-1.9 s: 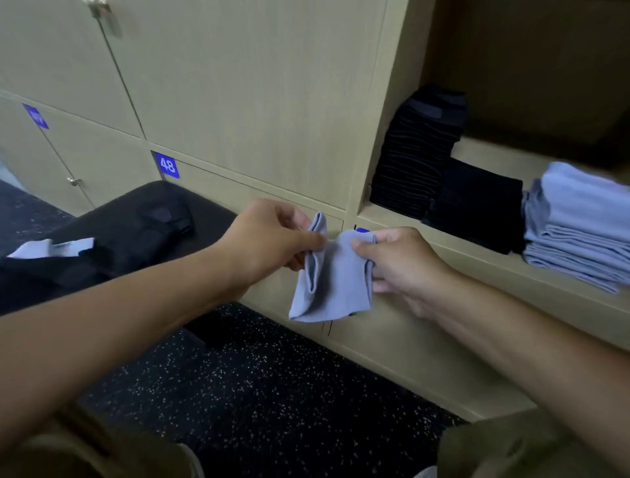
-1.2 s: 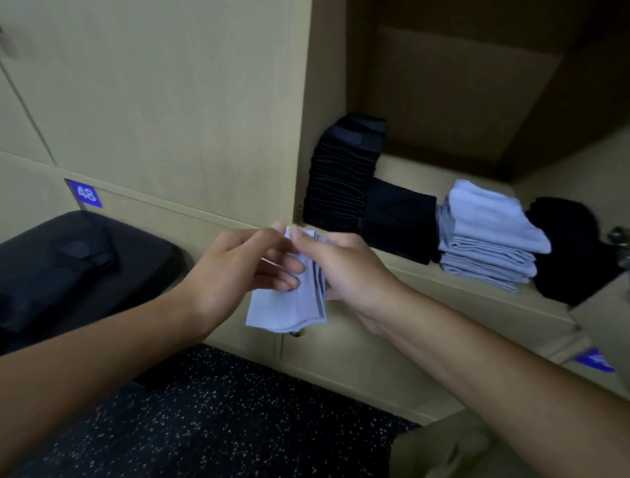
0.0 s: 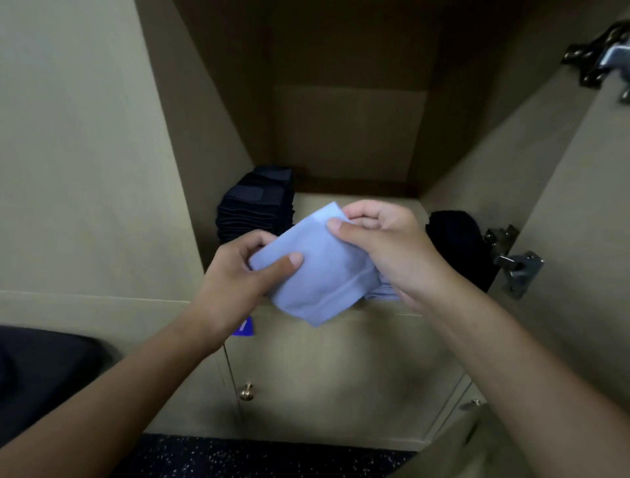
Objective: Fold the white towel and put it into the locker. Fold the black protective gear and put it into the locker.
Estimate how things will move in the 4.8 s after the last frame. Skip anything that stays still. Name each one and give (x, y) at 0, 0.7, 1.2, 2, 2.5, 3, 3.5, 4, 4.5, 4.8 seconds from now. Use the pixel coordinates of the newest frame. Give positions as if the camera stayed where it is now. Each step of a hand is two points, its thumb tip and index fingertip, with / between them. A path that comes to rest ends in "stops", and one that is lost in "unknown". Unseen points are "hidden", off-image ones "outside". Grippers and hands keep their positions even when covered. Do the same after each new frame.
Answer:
pale white towel: (317, 264) (382, 216) (389, 226) (370, 225) stops
black wrist wrap: outside outside outside outside outside outside outside outside (21, 330) (115, 303)
black wrist wrap: outside outside outside outside outside outside outside outside outside (53, 339)
left hand: (300, 257)/(288, 259) (358, 225)/(347, 202) (375, 232)/(356, 213) (253, 249)/(252, 236) (28, 329)/(22, 324) outside outside outside outside (84, 364)/(69, 321)
right hand: (331, 223)/(331, 225) (410, 216)/(410, 194) (415, 225)/(421, 215) (262, 245)/(261, 257) (126, 322)/(121, 314) (56, 389)/(54, 372) (77, 404)/(75, 387) (55, 421)/(52, 402) (45, 334)/(50, 355) (97, 286)/(85, 312)

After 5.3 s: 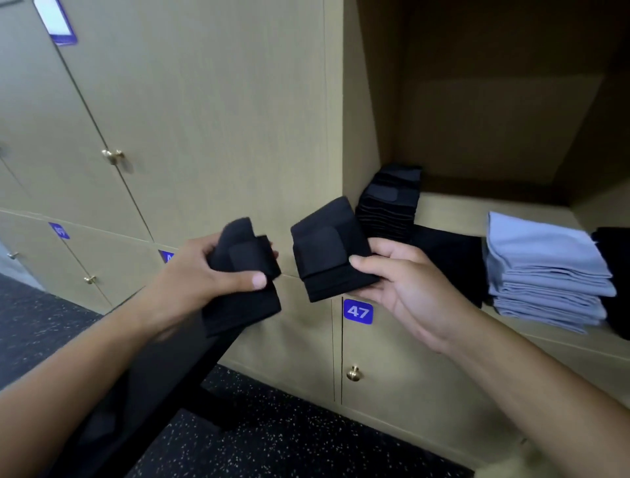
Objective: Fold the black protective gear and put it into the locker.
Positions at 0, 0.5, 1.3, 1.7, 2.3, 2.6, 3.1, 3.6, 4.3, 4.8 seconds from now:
black wrist wrap: (332, 248) (334, 268) (403, 253) (439, 163) (395, 159) (389, 164) (391, 170) (391, 170) hidden hidden
black wrist wrap: (241, 276) (282, 269) (341, 256) (341, 265) (343, 265) (340, 267) (339, 260) (357, 255) (411, 152) (397, 165)
left hand: (265, 284)/(265, 253) (284, 243)/(309, 249) (354, 250)/(350, 233) (352, 259)/(349, 239) (356, 262)/(343, 252) (354, 262)/(342, 250) (341, 244)/(340, 236) (351, 244)/(352, 227) (363, 256)/(364, 254) (371, 272)/(371, 270)
right hand: (353, 262)/(339, 248) (362, 273)/(346, 262) (430, 253)/(419, 241) (456, 172)/(450, 167) (412, 163)/(408, 159) (407, 166)/(409, 164) (422, 161)/(426, 167) (377, 220)/(377, 232) (425, 145)/(423, 148) (414, 157)/(421, 163)

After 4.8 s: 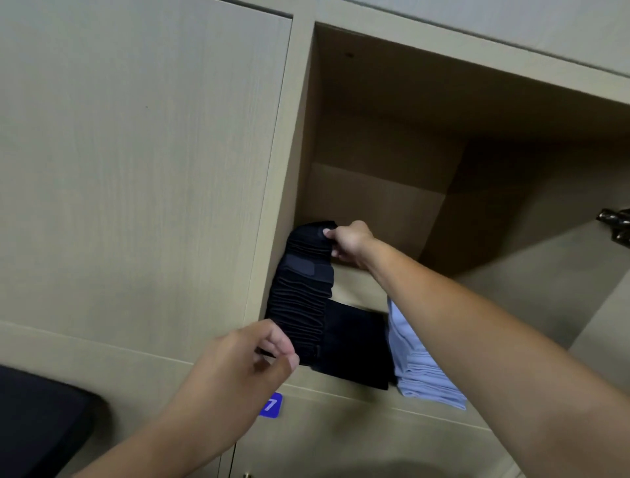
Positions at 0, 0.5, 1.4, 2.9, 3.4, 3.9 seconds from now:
black wrist wrap: (311, 238) (311, 239) (311, 241) (313, 248) (310, 255) (310, 255)
left hand: (291, 360)/(294, 360) (292, 363)/(290, 369) (289, 373)/(286, 378) (328, 333)/(321, 285) (325, 327)/(308, 286) (324, 334)/(305, 296)
right hand: (326, 232)/(331, 239) (318, 232)/(315, 243) (306, 227)/(301, 241) (297, 248)/(299, 253) (289, 237)/(298, 238) (287, 246)/(295, 232)

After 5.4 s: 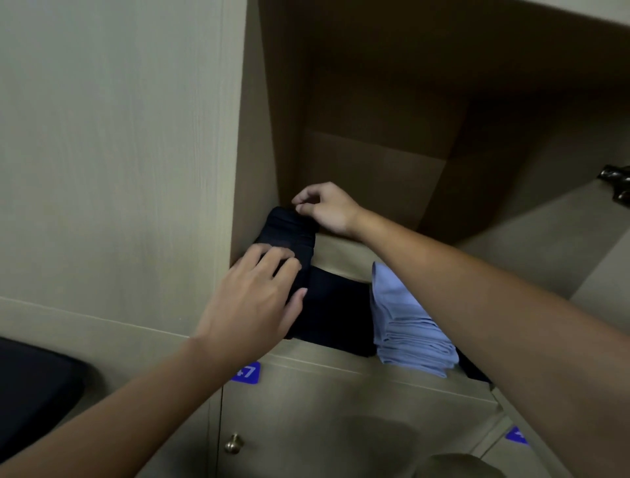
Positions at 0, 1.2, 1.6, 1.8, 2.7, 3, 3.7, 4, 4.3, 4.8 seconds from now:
black wrist wrap: hidden outside outside outside outside outside outside outside (28, 402) (203, 360)
black protective sleeve with gray patch: hidden outside outside outside outside outside outside outside outside (4, 412)
left hand: (300, 287)/(293, 271) outside outside outside outside outside outside outside outside outside
right hand: (299, 208)/(293, 207) outside outside outside outside outside outside outside (24, 379)/outside (225, 314)/(185, 335)

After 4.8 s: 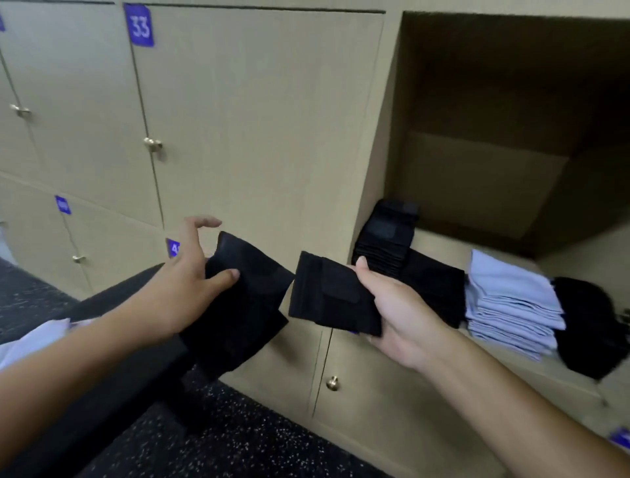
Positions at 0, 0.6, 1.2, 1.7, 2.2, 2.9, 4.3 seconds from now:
black wrist wrap: (336, 294) (361, 294) (417, 241) (395, 221) (389, 225) stops
black protective sleeve with gray patch: (246, 291) (334, 331) (358, 324) (358, 341) (349, 330) (349, 316) (361, 304)
black protective sleeve: (228, 345) (330, 364) (344, 359) (344, 372) (335, 363) (334, 353) (283, 333)
left hand: (236, 267)/(224, 227) (351, 265)/(353, 291) (373, 281)/(365, 305) (374, 311)/(365, 323) (365, 299)/(359, 313) (355, 295)/(357, 299) (316, 290)/(314, 276)
right hand: (358, 259)/(331, 270) (384, 269)/(370, 268) (436, 247)/(423, 242) (412, 224)/(408, 221) (406, 226)/(411, 226) (420, 216)/(425, 226) (386, 274)/(375, 278)

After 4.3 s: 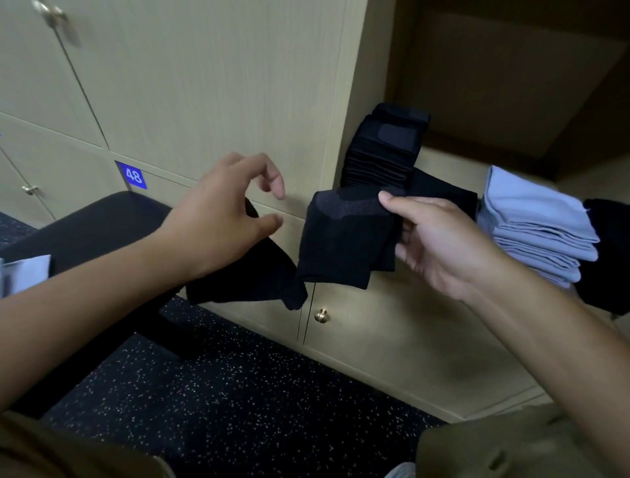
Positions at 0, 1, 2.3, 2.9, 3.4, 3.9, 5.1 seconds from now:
black protective sleeve with gray patch: (346, 237) (330, 239) (333, 248) (371, 247) (430, 236) (460, 197) (437, 198)
black protective sleeve: (246, 274) (279, 313) (281, 300) (261, 294) (343, 307) (398, 312) (369, 296)
left hand: (288, 220)/(284, 202) (331, 204)/(324, 228) (307, 179)/(320, 219) (339, 231)/(321, 213) (402, 234)/(401, 237) (431, 216)/(422, 207) (441, 225)/(434, 197)
right hand: (379, 197)/(365, 203) (345, 214)/(339, 210) (336, 213)/(324, 234) (386, 217)/(382, 221) (451, 201)/(450, 172) (493, 160)/(485, 163) (445, 176)/(436, 166)

